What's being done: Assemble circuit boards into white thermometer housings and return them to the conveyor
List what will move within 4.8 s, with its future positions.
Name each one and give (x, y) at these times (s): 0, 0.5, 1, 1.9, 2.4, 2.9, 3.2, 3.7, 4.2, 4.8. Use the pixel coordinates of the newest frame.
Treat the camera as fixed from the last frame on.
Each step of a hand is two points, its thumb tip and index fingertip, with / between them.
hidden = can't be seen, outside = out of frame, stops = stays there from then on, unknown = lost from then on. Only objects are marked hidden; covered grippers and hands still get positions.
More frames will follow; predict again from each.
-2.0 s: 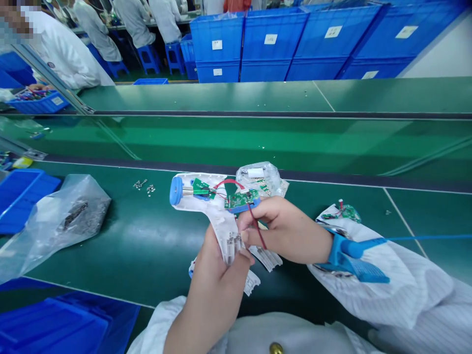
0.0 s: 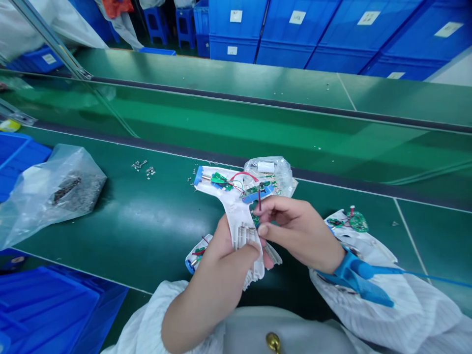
white thermometer housing with circuit board: (235, 204) (240, 207) (269, 208) (364, 148) stops
white thermometer housing with circuit board: (273, 255) (273, 255) (273, 255) (239, 230) (210, 243) (165, 239) (172, 235) (170, 227) (186, 222) (200, 231)
small metal battery spring contact: (249, 231) (249, 231) (265, 242) hidden hidden hidden hidden hidden hidden hidden
small metal battery spring contact: hidden hidden hidden hidden hidden hidden hidden (220, 198) (222, 197) (226, 243)
left hand: (261, 240)/(255, 219) (264, 248)/(260, 224) (273, 262)/(284, 259) (233, 230)/(230, 226) (236, 256)/(236, 244) (180, 233)/(181, 242) (193, 232)/(188, 239) (189, 221)/(185, 228) (206, 219)/(202, 226) (231, 241)/(229, 244)
right hand: (252, 226)/(256, 217) (273, 239)/(250, 238) (307, 172)/(296, 173) (259, 263)/(259, 246) (234, 276)/(233, 253) (217, 195)/(215, 193) (212, 196)/(215, 192) (225, 197)/(221, 195) (228, 199)/(222, 201) (234, 240)/(223, 247)

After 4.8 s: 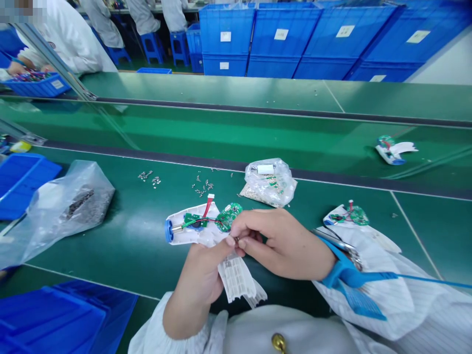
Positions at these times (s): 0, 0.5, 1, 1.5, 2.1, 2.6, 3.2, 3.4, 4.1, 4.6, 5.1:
white thermometer housing with circuit board: (210, 232) (211, 229) (227, 223) (230, 225) (232, 223) (232, 223) (230, 224) (231, 224) (233, 220) (262, 240) (310, 202)
small metal battery spring contact: (236, 240) (235, 233) (244, 258) (247, 258) (249, 260) (247, 256) (243, 251) (244, 250) (243, 246) hidden hidden
left hand: (241, 237)/(239, 242) (243, 227)/(239, 226) (229, 212)/(234, 216) (227, 215)/(235, 225) (228, 216)/(235, 223) (230, 213)/(236, 221) (218, 215)/(245, 229) (220, 214)/(247, 231) (225, 215)/(254, 235) (271, 227)/(280, 263) (220, 213)/(216, 220)
right hand: (244, 237)/(235, 244) (238, 229)/(237, 239) (255, 253)/(252, 264) (251, 251)/(253, 263) (252, 256)/(257, 266) (253, 247)/(256, 253) (263, 250)/(252, 249) (264, 254)/(249, 248) (270, 261)/(246, 251) (262, 173)/(230, 207) (335, 145)/(306, 155)

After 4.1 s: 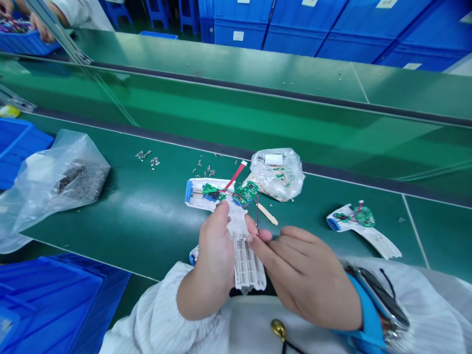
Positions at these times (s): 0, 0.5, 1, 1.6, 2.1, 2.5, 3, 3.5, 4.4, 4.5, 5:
white thermometer housing with circuit board: (233, 210) hidden (400, 210) (429, 222) hidden hidden hidden hidden hidden hidden (394, 241)
left hand: (225, 204)/(256, 230) (277, 224)/(282, 263) (221, 203)/(215, 210) (279, 214)/(274, 192) (309, 253)/(285, 207) (285, 216)/(257, 203) (277, 198)/(255, 201) (289, 229)/(272, 193) (301, 234)/(287, 197) (295, 235)/(273, 198) (271, 237)/(258, 194)
right hand: (270, 257)/(245, 245) (277, 161)/(233, 198) (373, 134)/(332, 145) (362, 167)/(329, 161) (292, 179)/(276, 187) (292, 226)/(285, 214) (280, 239)/(279, 248) (314, 224)/(325, 255) (311, 226)/(321, 255) (311, 225)/(320, 253) (314, 227)/(310, 265)

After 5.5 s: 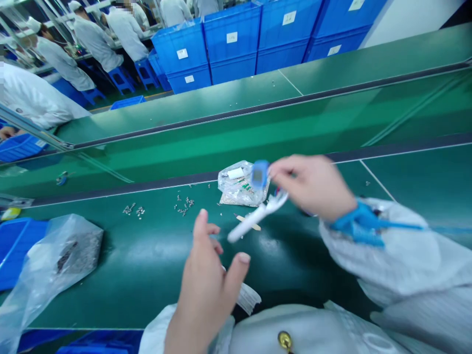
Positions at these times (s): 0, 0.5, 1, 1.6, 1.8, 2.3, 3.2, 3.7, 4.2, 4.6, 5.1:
white thermometer housing with circuit board: (262, 205) (316, 130) stops
white thermometer housing with circuit board: (246, 297) (215, 284) (217, 256) (221, 247) (223, 237) (220, 246) (241, 251) (240, 250) (241, 250) (241, 254) (238, 254)
left hand: (234, 245)/(201, 210) (183, 259)/(170, 242) (240, 298)/(250, 297) (223, 246)/(231, 235) (216, 237)/(227, 234) (213, 241)/(197, 228) (214, 240)/(213, 227) (208, 234)/(212, 227) (219, 240)/(211, 219) (228, 254)/(219, 225) (228, 254)/(222, 226)
right hand: (277, 169)/(276, 177) (235, 310)/(228, 275) (241, 235)/(236, 242) (250, 224)/(239, 225) (252, 225)/(239, 224) (245, 243)/(237, 221) (239, 231)/(229, 236) (231, 245)/(230, 246) (241, 228)/(249, 244) (239, 239)/(246, 259) (240, 239)/(253, 259)

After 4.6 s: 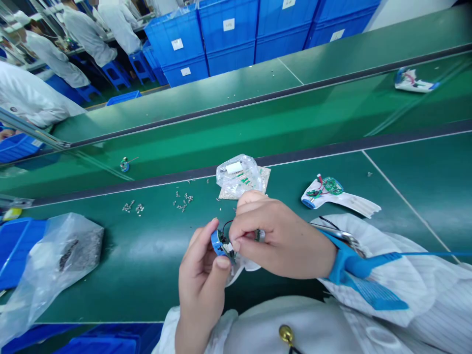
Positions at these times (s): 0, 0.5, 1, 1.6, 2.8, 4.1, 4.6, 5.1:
white thermometer housing with circuit board: (237, 252) (236, 252) (233, 248) (238, 255) (256, 232) (140, 258) (147, 248) (176, 224)
left hand: (227, 250)/(217, 221) (226, 250)/(220, 222) (231, 249)/(219, 218) (245, 256)/(232, 231) (264, 280)/(255, 254) (167, 262)/(163, 263) (172, 255)/(166, 255) (195, 241)/(194, 237)
right hand: (238, 235)/(245, 255) (238, 235)/(252, 255) (239, 237)/(255, 256) (248, 242)/(265, 261) (257, 199)/(258, 211) (202, 197)/(202, 194) (202, 186)/(206, 179) (192, 238)/(187, 231)

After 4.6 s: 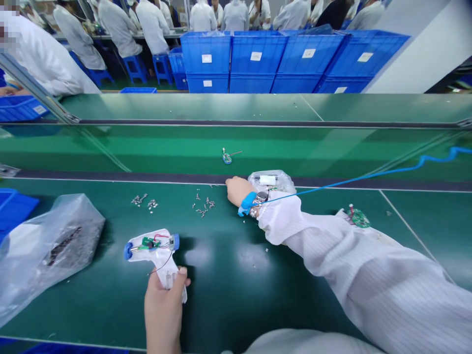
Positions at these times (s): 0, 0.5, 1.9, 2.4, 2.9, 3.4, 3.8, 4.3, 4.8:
white thermometer housing with circuit board: (157, 250) (217, 228) (190, 258) (184, 250) (183, 249) (183, 246) (214, 227) (258, 223) (284, 214)
small circuit board with blue display and wires: (227, 157) (227, 157) (250, 161) hidden hidden hidden hidden hidden hidden
small metal battery spring contact: hidden hidden hidden hidden hidden hidden (255, 272) (295, 258) (319, 249)
left hand: (187, 263)/(176, 263) (247, 252)/(232, 246) (213, 279)/(204, 271) (201, 276)/(197, 263) unknown
right hand: (222, 192)/(225, 186) (239, 248)/(232, 238) (245, 149)/(254, 158) unknown

